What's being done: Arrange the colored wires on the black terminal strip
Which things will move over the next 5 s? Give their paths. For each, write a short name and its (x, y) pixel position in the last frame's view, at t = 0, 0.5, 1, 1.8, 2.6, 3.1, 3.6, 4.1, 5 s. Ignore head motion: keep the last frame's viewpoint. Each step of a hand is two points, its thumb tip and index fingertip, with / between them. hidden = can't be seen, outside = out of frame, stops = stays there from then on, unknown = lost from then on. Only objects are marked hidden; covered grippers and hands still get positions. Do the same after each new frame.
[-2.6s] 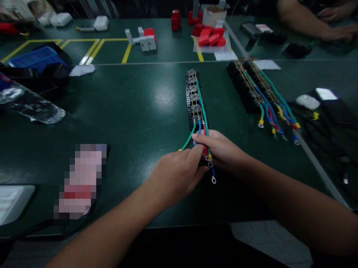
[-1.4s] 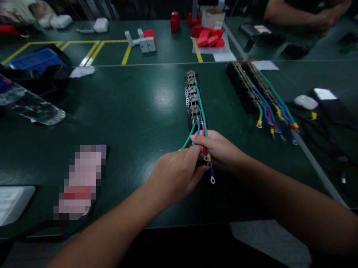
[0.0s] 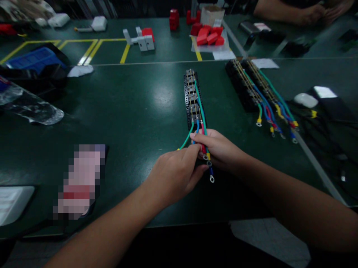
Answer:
left hand: (204, 167)/(202, 152) (203, 168)/(202, 151) (202, 167)/(201, 152) (203, 167)/(201, 152) (202, 168)/(201, 152) (202, 168)/(202, 151) (201, 169)/(201, 151) (201, 168)/(201, 151) (195, 154)/(190, 156)

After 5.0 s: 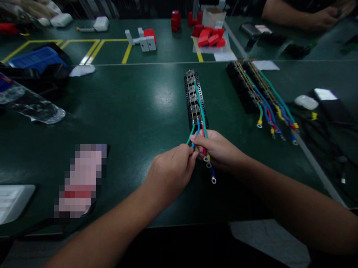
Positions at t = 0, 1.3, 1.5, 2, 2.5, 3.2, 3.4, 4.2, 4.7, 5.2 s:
left hand: (195, 155)/(190, 156) (200, 161)/(193, 158) (198, 160)/(195, 162) (197, 161)/(197, 159) (194, 150)/(199, 156) (194, 148)/(197, 153) (194, 147)/(198, 153) (195, 144)/(200, 151) (191, 150)/(191, 156) (196, 151)/(194, 158)

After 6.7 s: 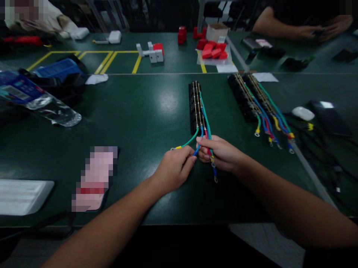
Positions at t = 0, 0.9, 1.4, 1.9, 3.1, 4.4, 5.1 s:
left hand: (195, 158)/(194, 163) (196, 157)/(195, 160) (198, 161)/(196, 163) (200, 162)/(200, 158) (202, 160)/(204, 151) (183, 148)/(187, 147) (190, 152)/(191, 153)
right hand: (194, 138)/(204, 147) (196, 138)/(207, 148) (195, 139)/(205, 150) (196, 137)/(207, 148) (193, 139)/(201, 148) (198, 140)/(196, 147) (195, 140)/(195, 147)

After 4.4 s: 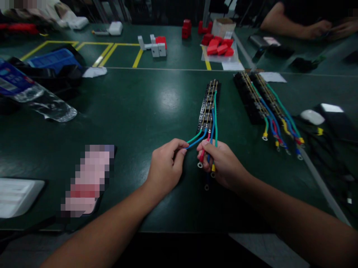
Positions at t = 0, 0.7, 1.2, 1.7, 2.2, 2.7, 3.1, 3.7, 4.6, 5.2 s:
left hand: (185, 150)/(189, 149) (192, 155)/(194, 156) (204, 165)/(201, 156) (196, 158)/(196, 157) (198, 156)/(195, 163) (198, 158)/(196, 164) (200, 158)/(198, 163) (200, 160)/(198, 162) (200, 162)/(195, 166) (201, 164)/(196, 167)
right hand: (201, 142)/(199, 149) (198, 142)/(197, 150) (198, 141)/(200, 151) (198, 141)/(200, 149) (197, 143)/(204, 153) (198, 141)/(200, 151) (198, 141)/(202, 151) (197, 141)/(205, 151) (197, 142)/(205, 152) (198, 143)/(210, 156)

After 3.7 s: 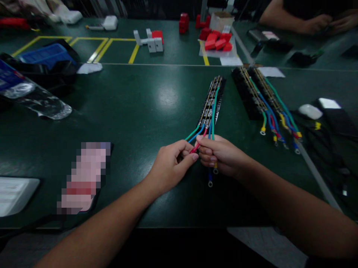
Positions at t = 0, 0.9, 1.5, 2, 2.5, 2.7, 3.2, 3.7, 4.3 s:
left hand: (197, 155)/(196, 157) (197, 157)/(192, 161) (198, 159)/(194, 162) (198, 160)/(194, 162) (198, 160)/(194, 162) (198, 161)/(194, 162) (199, 161)/(195, 163) stops

